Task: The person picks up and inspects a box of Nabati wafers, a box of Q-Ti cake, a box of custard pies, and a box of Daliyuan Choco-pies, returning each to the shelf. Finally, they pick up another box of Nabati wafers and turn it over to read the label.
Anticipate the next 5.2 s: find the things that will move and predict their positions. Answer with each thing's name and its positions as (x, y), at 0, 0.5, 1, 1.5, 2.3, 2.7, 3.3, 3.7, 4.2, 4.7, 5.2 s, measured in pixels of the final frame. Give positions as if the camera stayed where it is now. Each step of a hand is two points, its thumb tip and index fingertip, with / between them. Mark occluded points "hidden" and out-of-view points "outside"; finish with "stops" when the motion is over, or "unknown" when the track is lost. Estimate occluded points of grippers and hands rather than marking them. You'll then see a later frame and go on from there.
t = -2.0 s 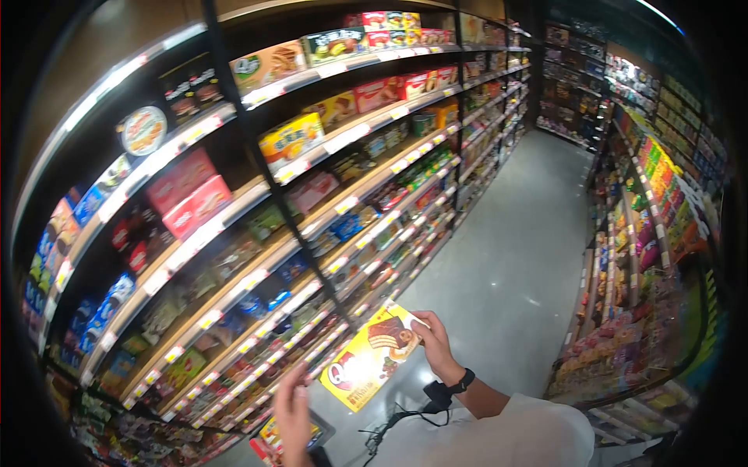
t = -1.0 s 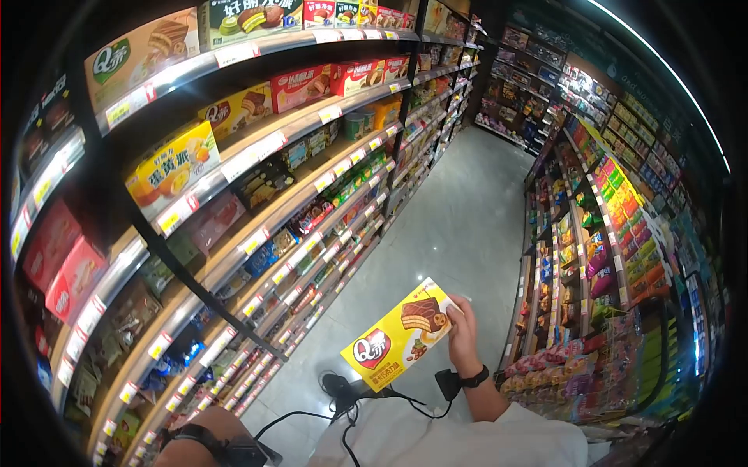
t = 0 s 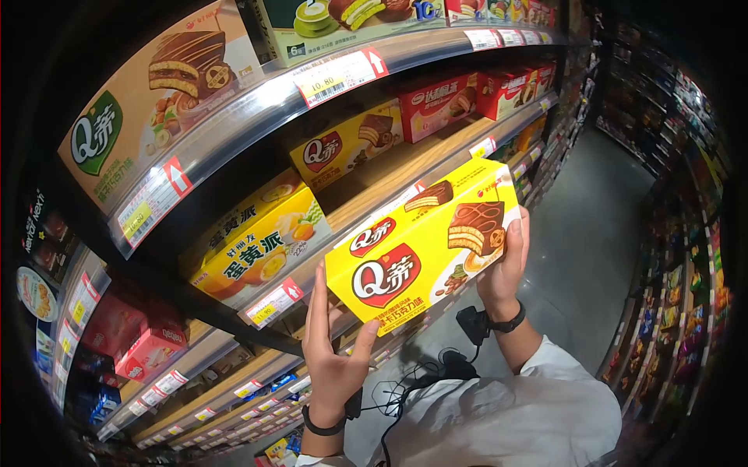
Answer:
yellow Q-Ti cake box: (421, 248) (392, 153) (385, 147) (379, 153) (386, 186) stops
left hand: (376, 320)/(319, 271) (360, 211)/(323, 182) (388, 193)/(367, 162) (585, 212)/(573, 213) (402, 463)/(401, 454) outside outside outside unknown
right hand: (516, 221)/(501, 202) (454, 144)/(450, 130) (436, 140)/(435, 127) (446, 149)/(438, 133) (426, 327)/(423, 328) outside outside outside outside outside (290, 466)/(298, 465)

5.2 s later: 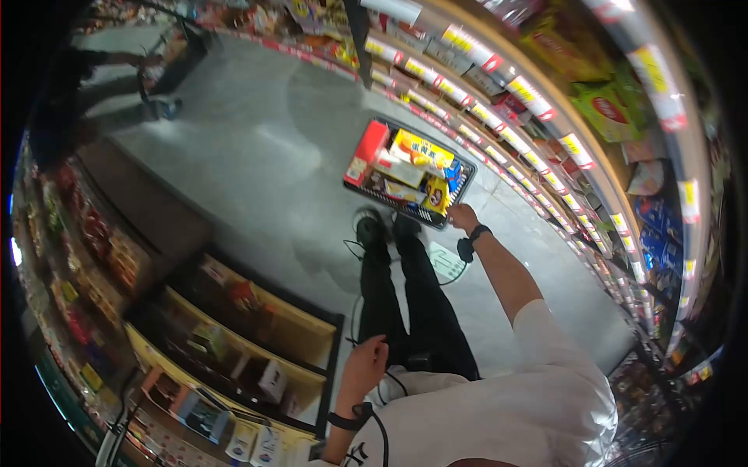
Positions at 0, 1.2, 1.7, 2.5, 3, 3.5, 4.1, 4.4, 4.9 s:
yellow custard pie box: (422, 153) (448, 189) (465, 398) outside outside outside outside outside outside
left hand: (387, 349)/(384, 338) (359, 356)/(356, 340) (376, 393)/(378, 346) (500, 453)/(500, 435) outside outside/(566, 460) outside/(563, 466) outside outside
right hand: (442, 208)/(445, 214) (467, 219)/(463, 217) (497, 428)/(529, 396) outside outside outside outside/(553, 463) (554, 463)/(554, 455) (560, 457)/(562, 447)

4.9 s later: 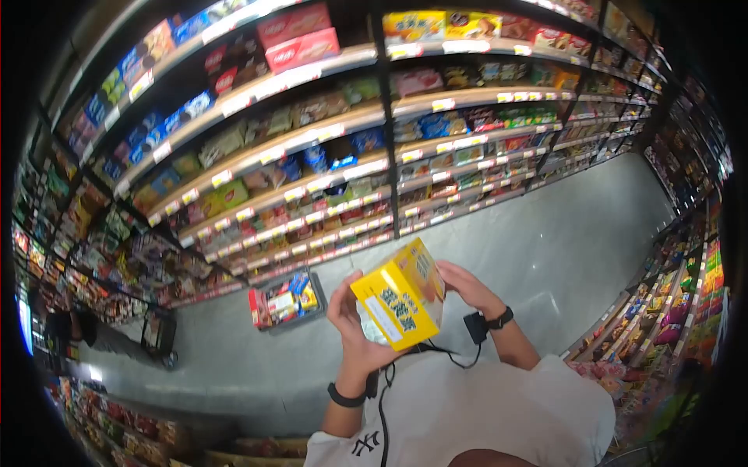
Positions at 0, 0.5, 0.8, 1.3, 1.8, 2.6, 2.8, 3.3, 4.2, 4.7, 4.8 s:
yellow custard pie box: (399, 295) (315, 290) (301, 276) (324, 272) (327, 275) (330, 276) (331, 274) (328, 274) (375, 218) (456, 188) (462, 166)
left hand: (418, 332)/(341, 284) (333, 316)/(267, 278) (322, 302)/(256, 267) (315, 308)/(287, 276) (302, 304)/(289, 291) (301, 302)/(291, 289) (299, 303)/(289, 290) (318, 335)/(268, 277) (396, 301)/(365, 209) (414, 171)/(403, 156) (425, 155)/(410, 141)
right hand: (442, 270)/(427, 266) (343, 288)/(335, 253) (313, 313)/(300, 253) (337, 295)/(326, 240) (339, 305)/(328, 248) (342, 307)/(335, 249) (346, 301)/(342, 247) (384, 246)/(372, 236) (409, 265)/(397, 228) (509, 201)/(484, 186) (515, 180)/(496, 172)

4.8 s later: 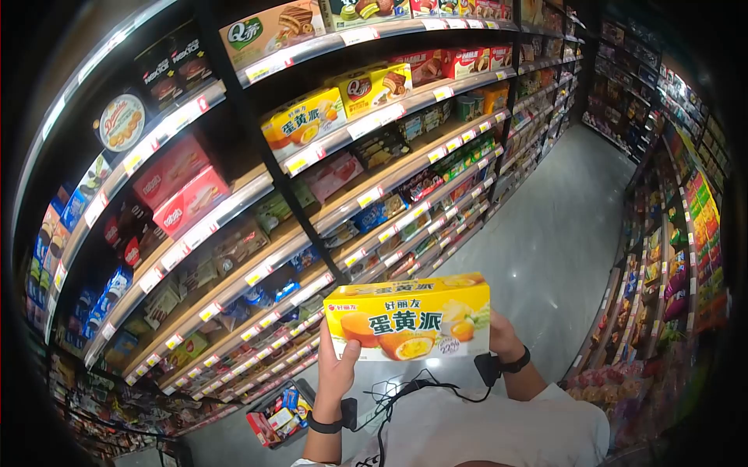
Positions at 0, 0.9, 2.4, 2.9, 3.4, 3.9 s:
yellow custard pie box: (408, 319) (357, 169) (305, 122) (295, 122) (302, 118) (303, 119)
left hand: (358, 340)/(337, 309) (325, 191)/(296, 179) (305, 139)/(300, 119) (307, 138)/(306, 120) (323, 135)/(331, 116) (325, 148)/(327, 138)
right hand: (477, 319)/(451, 299) (400, 166)/(400, 150) (345, 111)/(347, 88) (332, 104)/(332, 80) (347, 104)/(342, 84) (375, 114)/(372, 108)

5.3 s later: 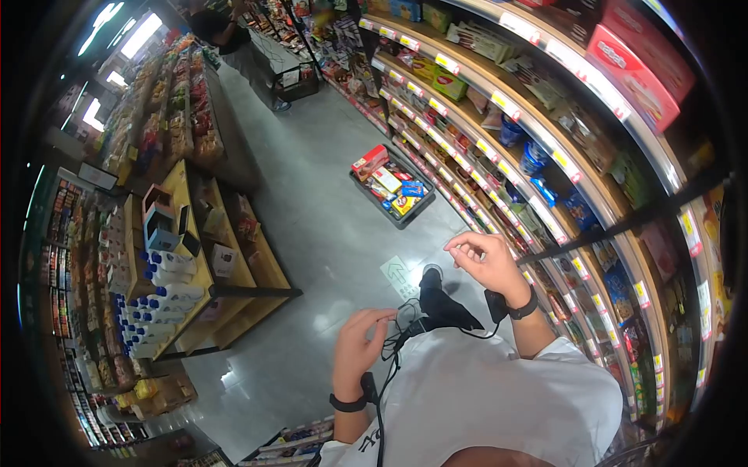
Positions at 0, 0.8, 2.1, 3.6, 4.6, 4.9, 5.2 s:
red and pink Daliyuan Choco-pie box: (369, 162) (369, 162) (369, 162) (373, 160) (376, 150) (374, 138) (345, 96)
left hand: (384, 319)/(392, 312) (291, 191)/(296, 188) (299, 115)/(304, 115) (284, 146)/(289, 147) (281, 147)/(290, 146) (278, 118)/(285, 116) (278, 89)/(285, 86)
right hand: (454, 251)/(451, 249) (336, 135)/(332, 132) (326, 117)/(327, 116) (355, 170)/(371, 178) (363, 164)/(377, 168) (367, 154)/(386, 160) (339, 117)/(357, 112)

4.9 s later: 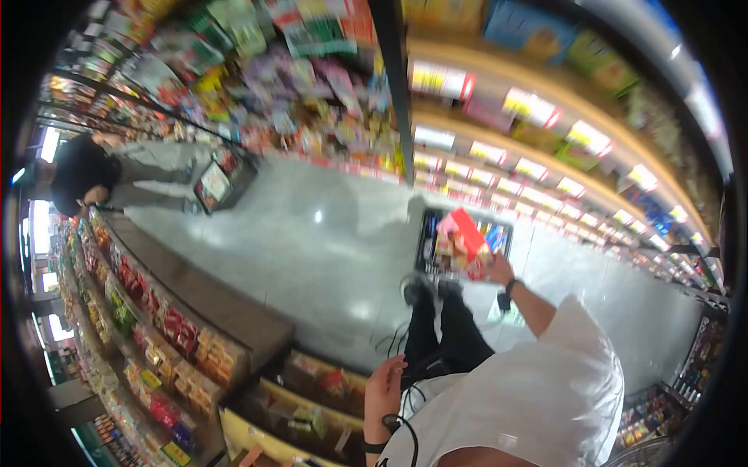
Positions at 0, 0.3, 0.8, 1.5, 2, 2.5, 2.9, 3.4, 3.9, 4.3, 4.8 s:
red and pink Daliyuan Choco-pie box: (463, 239) (480, 261) (539, 377) (580, 465) (600, 456) (604, 436) (609, 445) (608, 462) (638, 437) (669, 393) (683, 385)
left hand: (395, 371)/(400, 358) (383, 365)/(381, 344) (487, 410)/(493, 372) outside outside/(608, 460) (596, 455)/(606, 415) (623, 434)/(609, 428) (630, 446)/(615, 445) (661, 412)/(645, 415) (688, 368)/(674, 373) (701, 362)/(689, 368)
right hand: (476, 271)/(491, 256) (507, 313)/(519, 283) (566, 427)/(585, 417) outside outside outside outside outside (633, 465)/(637, 462) (668, 423)/(671, 419) unknown

